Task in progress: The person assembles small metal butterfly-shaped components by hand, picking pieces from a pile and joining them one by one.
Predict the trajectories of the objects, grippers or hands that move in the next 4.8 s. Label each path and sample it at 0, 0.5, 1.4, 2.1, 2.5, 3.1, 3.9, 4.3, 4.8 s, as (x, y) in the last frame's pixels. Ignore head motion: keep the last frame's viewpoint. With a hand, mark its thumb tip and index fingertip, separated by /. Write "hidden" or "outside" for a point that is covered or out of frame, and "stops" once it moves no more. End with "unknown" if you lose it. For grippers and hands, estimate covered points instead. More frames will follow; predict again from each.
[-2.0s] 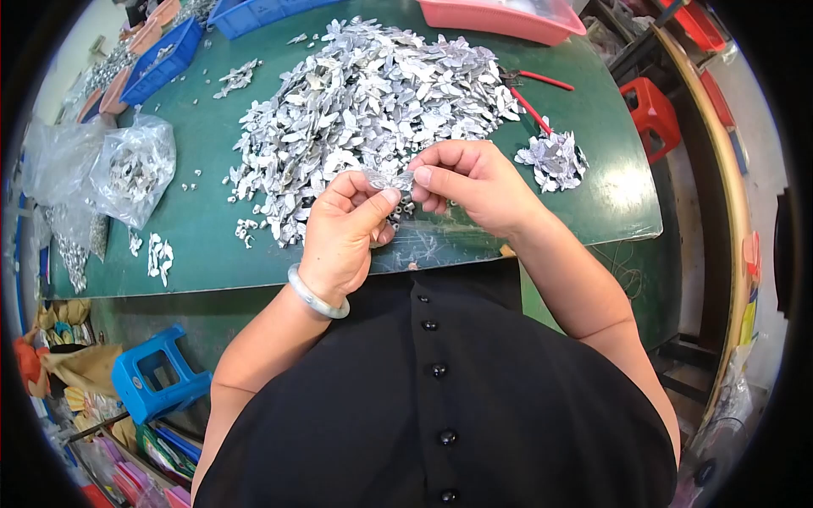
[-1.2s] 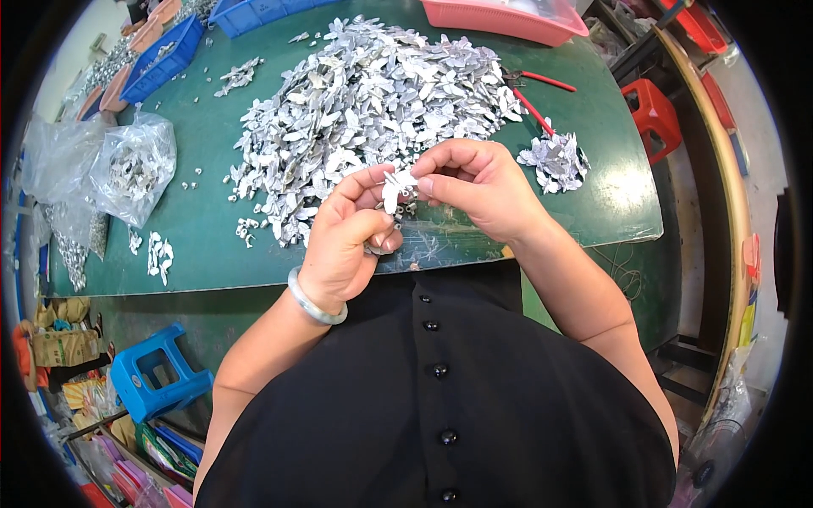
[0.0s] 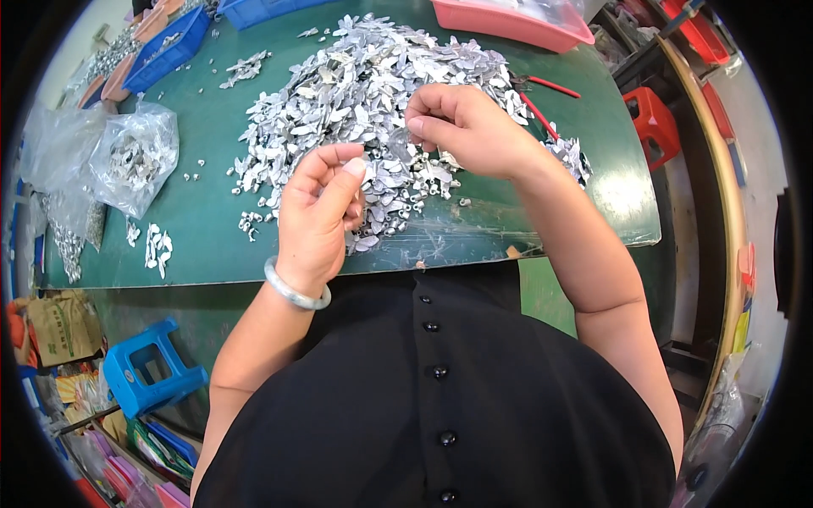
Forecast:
silver metal butterfly piece: (404, 140) (395, 171) (403, 187) hidden hidden hidden hidden hidden hidden
silver metal butterfly piece: hidden hidden hidden hidden hidden (415, 161) (415, 186) (418, 191) (417, 193)
left hand: (355, 163)/(362, 154) (391, 182)/(381, 179) (379, 194)/(391, 167) (363, 196)/(366, 191) (373, 195)/(378, 189) (373, 195)/(386, 189) (394, 193)/(398, 197) (398, 196)/(397, 202) (397, 200)/(394, 202)
right hand: (412, 128)/(413, 130) (422, 153)/(413, 162) (428, 187)/(416, 174) (419, 161)/(415, 153) (418, 169)/(414, 154) (422, 159)/(415, 152) (447, 175)/(433, 170) (449, 177)/(434, 175) (444, 178)/(435, 183)

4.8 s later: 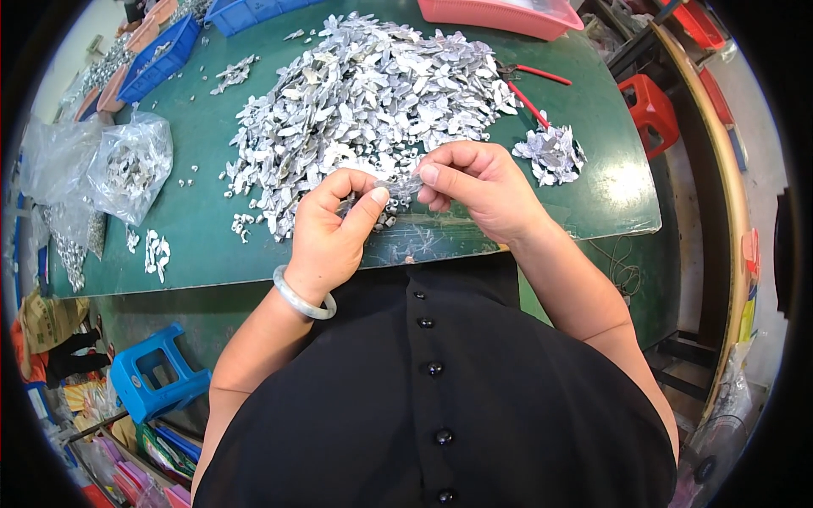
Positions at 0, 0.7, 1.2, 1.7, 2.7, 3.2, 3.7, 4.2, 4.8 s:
bunch of metal butterfly pieces: hidden (367, 233) (367, 227) (366, 211) (379, 230) (385, 219) (382, 219) (379, 206) (386, 214)
silver metal butterfly piece: hidden hidden hidden (423, 132) (406, 168) (415, 174) (407, 194) hidden hidden
silver metal butterfly piece: hidden hidden hidden hidden hidden hidden hidden (428, 134) (402, 158)
left hand: (382, 196)/(380, 198) (371, 184)/(390, 176) (367, 178)/(380, 183) (380, 162)/(390, 150) (401, 182)/(393, 177) (392, 174)/(406, 158) (389, 185)/(389, 179) (395, 151)/(394, 138) (396, 170)/(388, 165)
right hand: (427, 171)/(419, 176) (419, 194)/(408, 182) (425, 74)/(413, 55) (434, 127)/(427, 119) (432, 155)/(426, 162) (439, 174)/(429, 161) (454, 88)/(458, 82) (444, 115)/(440, 110) (435, 148)/(427, 155)

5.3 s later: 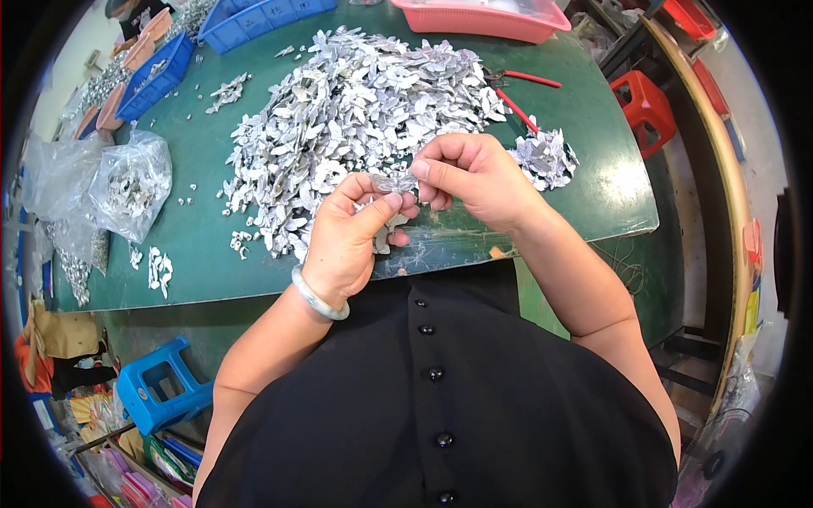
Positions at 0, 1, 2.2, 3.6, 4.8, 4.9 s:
silver metal butterfly piece: hidden hidden hidden (401, 177) (372, 219) (367, 220)
left hand: (397, 196)/(390, 188) (380, 197)/(391, 178) (266, 160)/(263, 142) (390, 184)/(402, 165) (375, 193)/(388, 169) (374, 194)/(392, 175)
right hand: (418, 166)/(415, 177) (423, 199)/(409, 181) (424, 84)/(428, 81) (429, 162)/(417, 164) (437, 102)/(426, 91) (434, 99)/(422, 92)

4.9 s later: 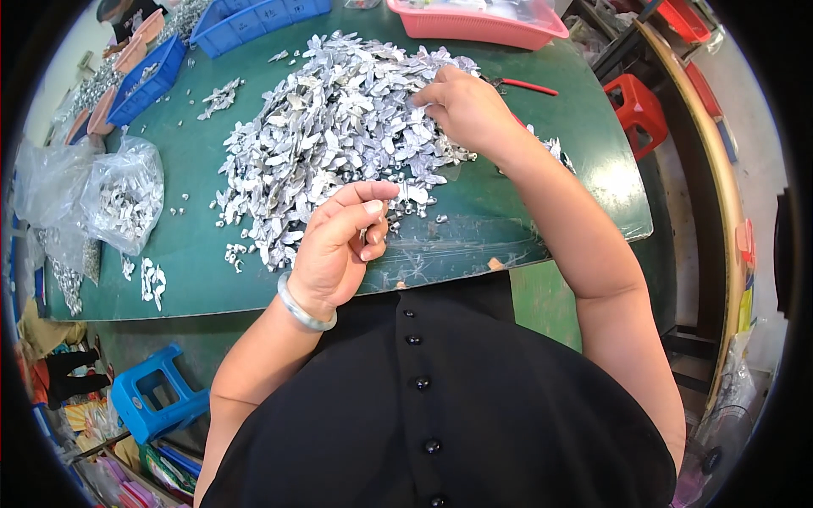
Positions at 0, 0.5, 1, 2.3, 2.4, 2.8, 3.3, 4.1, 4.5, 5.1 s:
silver metal butterfly piece: hidden (410, 148) (396, 183) (398, 200) (378, 218) hidden hidden hidden hidden hidden
silver metal butterfly piece: hidden hidden hidden hidden hidden hidden (437, 142) (408, 188) (409, 191) (365, 215)
left hand: (373, 207)/(391, 187) (375, 188)/(379, 169) (381, 191)/(381, 192) (363, 186)/(387, 188) (363, 187)/(380, 197) (368, 196)/(373, 195) (385, 194)/(393, 181) (392, 199)/(395, 193) (400, 208)/(395, 181) (346, 192)/(356, 195)
right hand: (431, 108)/(419, 101) (422, 136)/(425, 142) (423, 165)/(411, 172) (432, 190)/(420, 179) (436, 166)/(429, 152) (441, 140)/(446, 136) (442, 136)/(445, 137) (437, 182)/(424, 172) (434, 190)/(427, 184) (427, 154)/(418, 144)

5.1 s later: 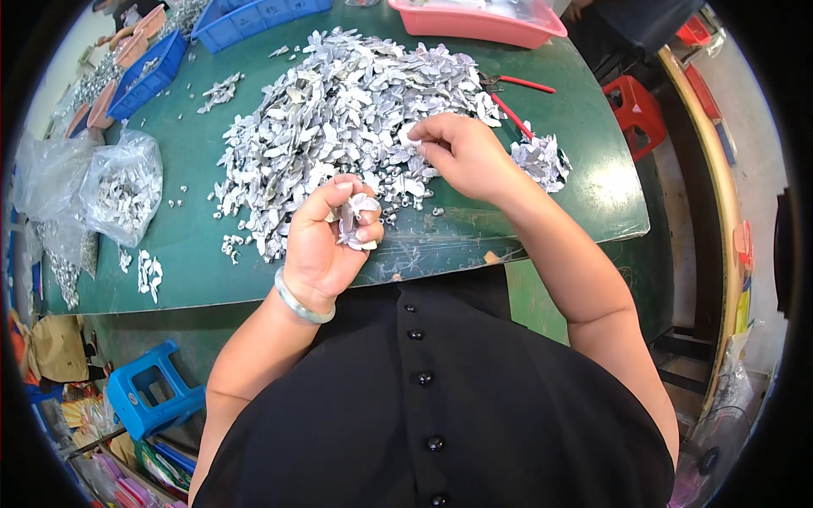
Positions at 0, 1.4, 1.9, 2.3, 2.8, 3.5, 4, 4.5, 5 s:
silver metal butterfly piece: hidden (402, 184) (398, 188) (395, 188) (400, 196) (408, 201) stops
left hand: (343, 184)/(353, 187) (380, 193)/(379, 186) (376, 193)/(379, 188) (374, 190)/(375, 188) (377, 193)/(379, 191) (385, 201)/(387, 198) (389, 229)/(395, 198) stops
right hand: (424, 148)/(415, 139) (421, 168)/(415, 167) (421, 167)/(416, 174) (423, 171)/(415, 178) (428, 183)/(413, 189) (440, 192)/(423, 195) (441, 207)/(429, 194) stops

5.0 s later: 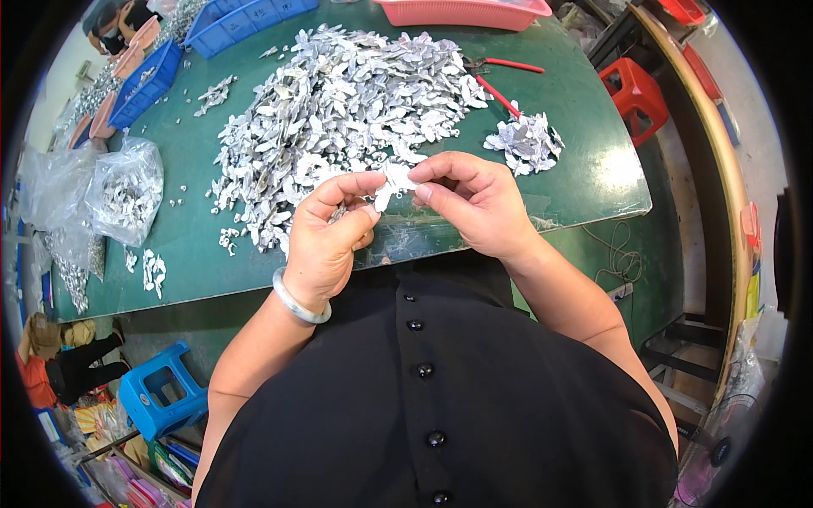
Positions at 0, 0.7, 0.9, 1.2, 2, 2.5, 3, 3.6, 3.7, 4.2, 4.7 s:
silver metal butterfly piece: (394, 180) (391, 195) (391, 197) (388, 204) (368, 201) (362, 195) (362, 195) (363, 196) (362, 196) (366, 197) (365, 189)
silver metal butterfly piece: hidden hidden hidden hidden (417, 145) (419, 183) (396, 199) (396, 212) (396, 213) (400, 215) hidden
left hand: (373, 211)/(379, 180) (377, 204)/(382, 198) (381, 208)/(380, 209) (385, 212)/(383, 214) (365, 208)/(365, 208) (360, 204)/(359, 203) unknown
right hand: (424, 190)/(412, 177) (422, 178)/(416, 183) (420, 181)/(415, 187) (416, 185)/(411, 190) (430, 148)/(429, 143) (438, 180)/(429, 169) (420, 197)/(414, 188) (419, 207)/(412, 198) stops

